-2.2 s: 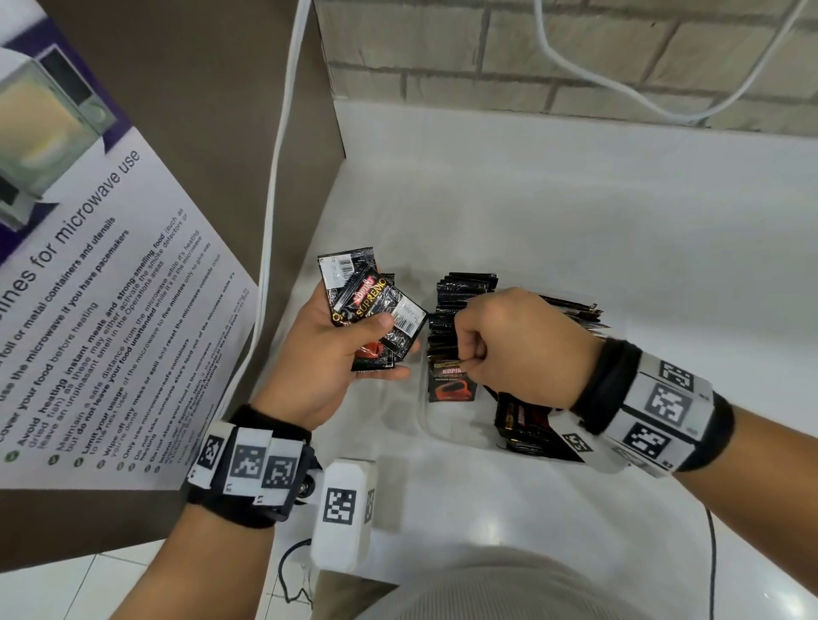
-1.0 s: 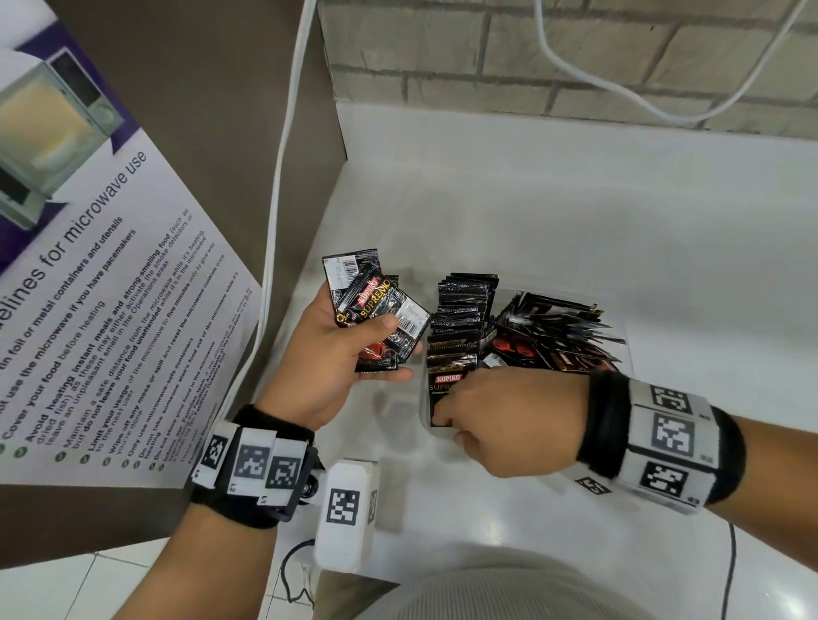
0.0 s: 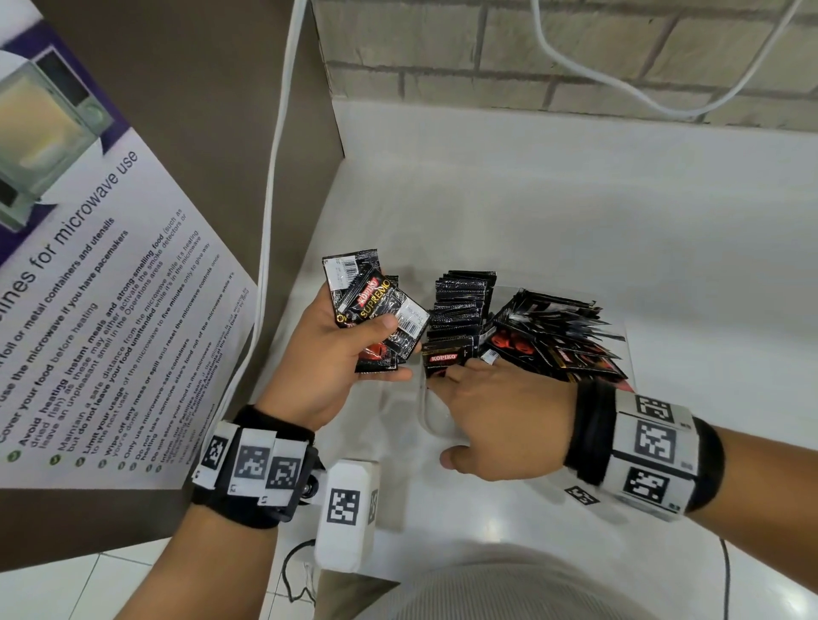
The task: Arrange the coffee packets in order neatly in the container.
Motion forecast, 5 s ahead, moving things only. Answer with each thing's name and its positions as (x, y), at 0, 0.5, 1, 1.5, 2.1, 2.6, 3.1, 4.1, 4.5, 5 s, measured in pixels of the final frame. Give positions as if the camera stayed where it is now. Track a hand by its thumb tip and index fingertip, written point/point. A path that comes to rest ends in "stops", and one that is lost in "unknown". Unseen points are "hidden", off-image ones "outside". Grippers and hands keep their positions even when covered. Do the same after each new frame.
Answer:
small stack of black coffee packets: (371, 312) (372, 312) (389, 307) (405, 315) (414, 323) (353, 303) (363, 309) (392, 321) (402, 315) (387, 305)
black and red coffee packet: (444, 364) (443, 374) (452, 380) (452, 380) hidden hidden hidden hidden hidden hidden
black and red coffee packet: (382, 311) (385, 311) (424, 313) (442, 297) (476, 339) (452, 374) (448, 373) (451, 379) stops
black and red coffee packet: hidden hidden hidden hidden (449, 274) (366, 266) (378, 277) (465, 235) (436, 310) (471, 298)
left hand: (393, 322)/(384, 288) (393, 323)/(385, 289) (434, 327)/(414, 282) (434, 339)/(426, 263) (442, 315)/(438, 283) (360, 287)/(358, 259) (371, 296)/(369, 265) (407, 297)/(402, 276) (423, 323)/(406, 253) (418, 322)/(384, 243)
right hand: (439, 456)/(439, 396) (438, 441)/(435, 395) (435, 325)/(442, 300) (460, 318)/(434, 280) (457, 288)/(453, 263) (469, 358)/(452, 353) (469, 352)/(468, 354) (493, 242)/(496, 226) (464, 339)/(425, 315) (493, 267)/(498, 268)

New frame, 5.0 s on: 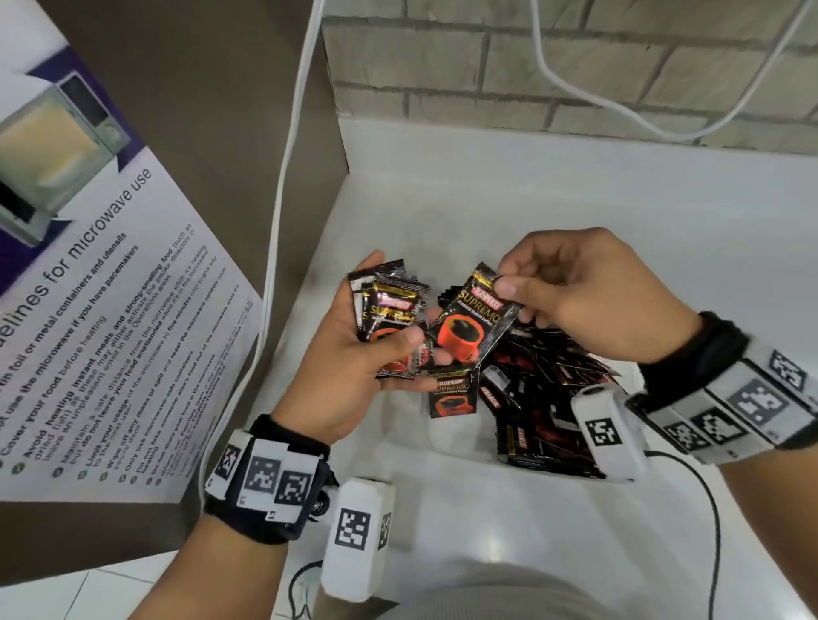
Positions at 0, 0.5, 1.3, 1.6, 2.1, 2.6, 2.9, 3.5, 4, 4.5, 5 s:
small stack of black coffee packets: (390, 320) (373, 321) (365, 309) (379, 310) (371, 317) (412, 340) (429, 335) (431, 336) (395, 320) (401, 329) (379, 316)
black and red coffee packet: (474, 316) (454, 398) (449, 395) (450, 395) (450, 395) hidden hidden hidden hidden hidden hidden
black and red coffee packet: hidden (377, 324) (377, 315) (397, 316) (463, 344) (454, 400) (454, 397) (455, 395) (455, 394) hidden hidden
black and red coffee packet: hidden hidden hidden hidden (372, 327) hidden hidden hidden (407, 327) (464, 339) (470, 405)
left hand: (421, 338)/(388, 259) (396, 334)/(394, 304) (403, 330)/(389, 293) (398, 336)/(404, 293) (400, 325)/(395, 311) (455, 417)/(423, 342) (470, 407)/(423, 336) (456, 409)/(424, 336) (402, 371)/(437, 318) (435, 334)/(462, 324) (423, 363)/(406, 326)
right hand: (495, 284)/(500, 285) (464, 402)/(462, 393) (461, 377)/(476, 365) (453, 320)/(461, 291) (477, 303)/(478, 300) (464, 390)/(461, 385) (466, 388)/(468, 380) (474, 394)/(471, 385) (467, 320)/(480, 327) (464, 331)/(463, 289) (469, 386)/(470, 374)

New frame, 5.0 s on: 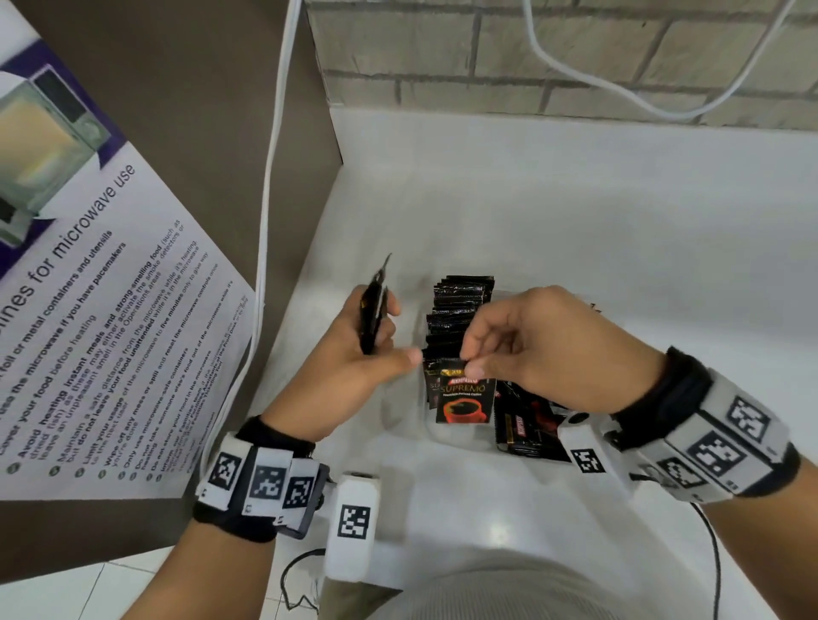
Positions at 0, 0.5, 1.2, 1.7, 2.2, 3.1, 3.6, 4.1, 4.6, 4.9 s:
small stack of black coffee packets: (373, 308) (424, 329) (425, 326) (409, 343) (398, 336) (384, 332) (439, 349) (428, 337) (392, 335) (411, 340)
black and red coffee packet: hidden hidden hidden (434, 301) (448, 307) (465, 402) (450, 397) (450, 393) (450, 400) (450, 400)
black and red coffee packet: hidden hidden hidden hidden hidden hidden hidden hidden (406, 340) (465, 330)
left hand: (418, 354)/(401, 317) (458, 397)/(418, 327) (462, 404)/(420, 323) (421, 355)/(467, 338) (404, 289)/(458, 313) (439, 405)/(400, 346) (464, 412)/(435, 337) (455, 415)/(426, 332) (419, 350)/(446, 311) (444, 327)/(471, 329)
right hand: (465, 375)/(465, 363) (480, 387)/(460, 382) (477, 383)/(470, 372) (469, 286)/(458, 233) (462, 304)/(457, 299) (468, 373)/(466, 366) (472, 394)/(468, 388) (483, 376)/(480, 368) (444, 324)/(450, 302) (468, 309)/(478, 300)

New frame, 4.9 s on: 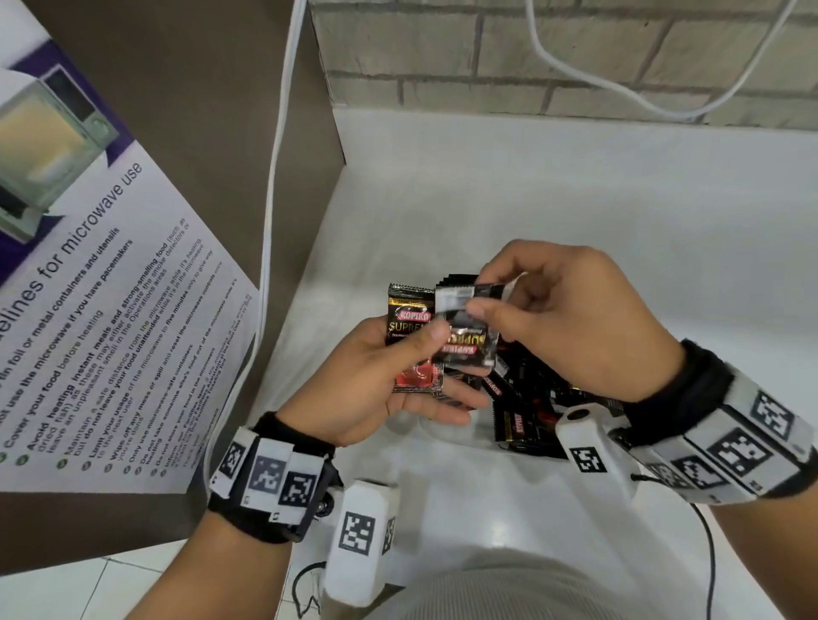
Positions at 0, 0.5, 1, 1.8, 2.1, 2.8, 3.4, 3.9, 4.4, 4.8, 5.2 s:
small stack of black coffee packets: (413, 337) (403, 321) hidden hidden hidden hidden hidden hidden hidden hidden hidden
black and red coffee packet: (467, 327) (439, 319) (474, 313) (450, 395) (453, 397) (455, 398) (455, 398) hidden hidden hidden hidden
black and red coffee packet: hidden hidden (372, 299) (439, 343) (443, 341) (445, 316) (449, 317) (454, 400) (461, 405) stops
left hand: (446, 325)/(473, 327) (440, 350)/(466, 327) (429, 313)/(402, 329) (458, 404)/(429, 346) (456, 415)/(431, 346) (423, 357)/(440, 298) (441, 322)/(439, 322) (449, 436)/(436, 306) (467, 424)/(472, 294) (468, 423)/(481, 289) (476, 427)/(474, 288)
right hand: (470, 307)/(480, 297) (489, 331)/(460, 329) (498, 283)/(499, 286) (471, 392)/(470, 384) (473, 387)/(472, 380) (468, 322)/(466, 276) (479, 306)/(468, 281) (477, 394)/(479, 385) (476, 401)/(476, 381) (560, 331)/(557, 259) (517, 351)/(489, 279)

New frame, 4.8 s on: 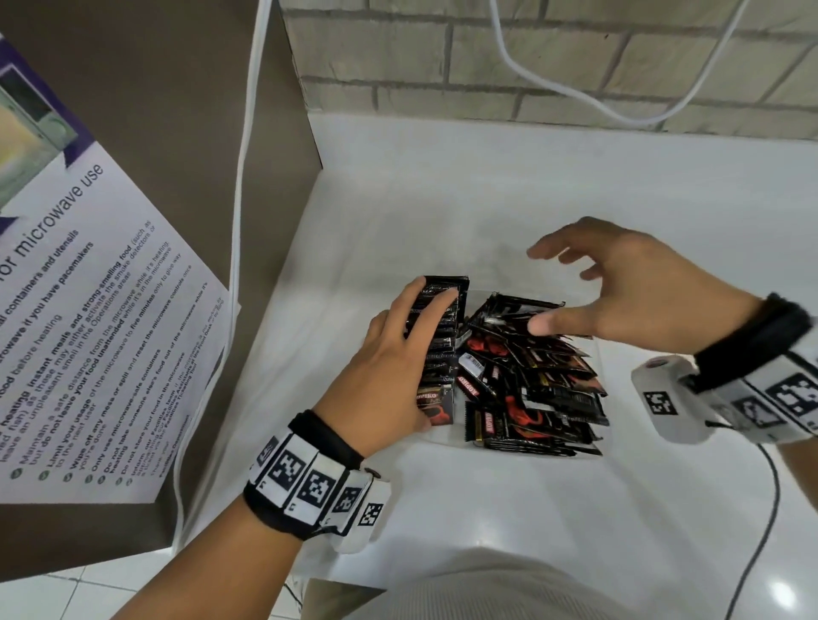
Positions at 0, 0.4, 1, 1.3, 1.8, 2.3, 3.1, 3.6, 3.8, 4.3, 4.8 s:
loose bunch of black and red coffee packets: (515, 320) (515, 320) (515, 318) (525, 309) (520, 315) (526, 310) (568, 195) (468, 246) (470, 242) (478, 256) (498, 299)
left hand: (443, 422)/(453, 289) (451, 425)/(446, 288) (447, 421)/(445, 289) (446, 422)/(443, 290) (450, 420)/(442, 290) (450, 423)/(441, 290) (488, 335)/(437, 235) (463, 333)/(457, 281) (468, 337)/(388, 204) (472, 336)/(480, 292) (502, 350)/(490, 289)
right hand: (528, 329)/(525, 259) (490, 350)/(461, 279) (502, 337)/(501, 309) (520, 315)/(506, 297) (513, 338)/(502, 303) (529, 314)/(492, 304) (509, 265)/(501, 236) (455, 280)/(442, 264) (456, 281)/(443, 277) (442, 311)/(440, 279) (481, 247)/(444, 259)

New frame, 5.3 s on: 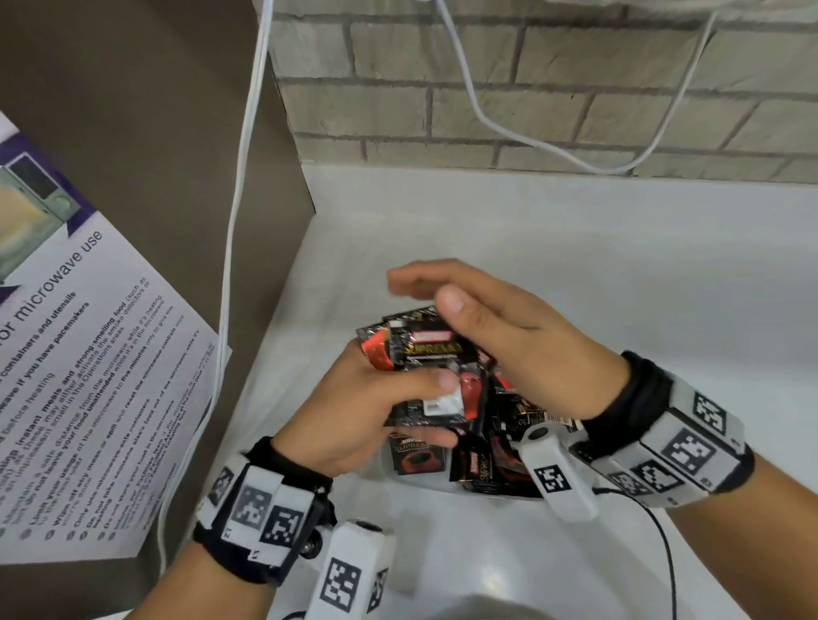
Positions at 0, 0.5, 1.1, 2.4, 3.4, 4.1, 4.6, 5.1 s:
loose bunch of black and red coffee packets: (426, 366) (356, 365) (346, 363) (380, 376) (337, 366) (338, 369) (369, 381) (349, 375)
black and red coffee packet: hidden hidden hidden (436, 371) (413, 452) (409, 459) stops
black and red coffee packet: hidden hidden hidden (378, 348) (330, 341) (333, 344) (377, 358) (444, 407)
left hand: (460, 383)/(458, 349) (378, 382)/(382, 346) (373, 379)/(378, 345) (403, 376)/(404, 346) (348, 366)/(352, 340) (350, 370)/(350, 343) (392, 397)/(380, 339) (371, 389)/(359, 342)
right hand: (442, 288)/(402, 281) (460, 498)/(442, 479) (452, 508)/(457, 465) (441, 341)/(434, 321) (428, 441)/(411, 425) (430, 441)/(429, 435) (402, 374)/(421, 346) (449, 398)/(465, 388)

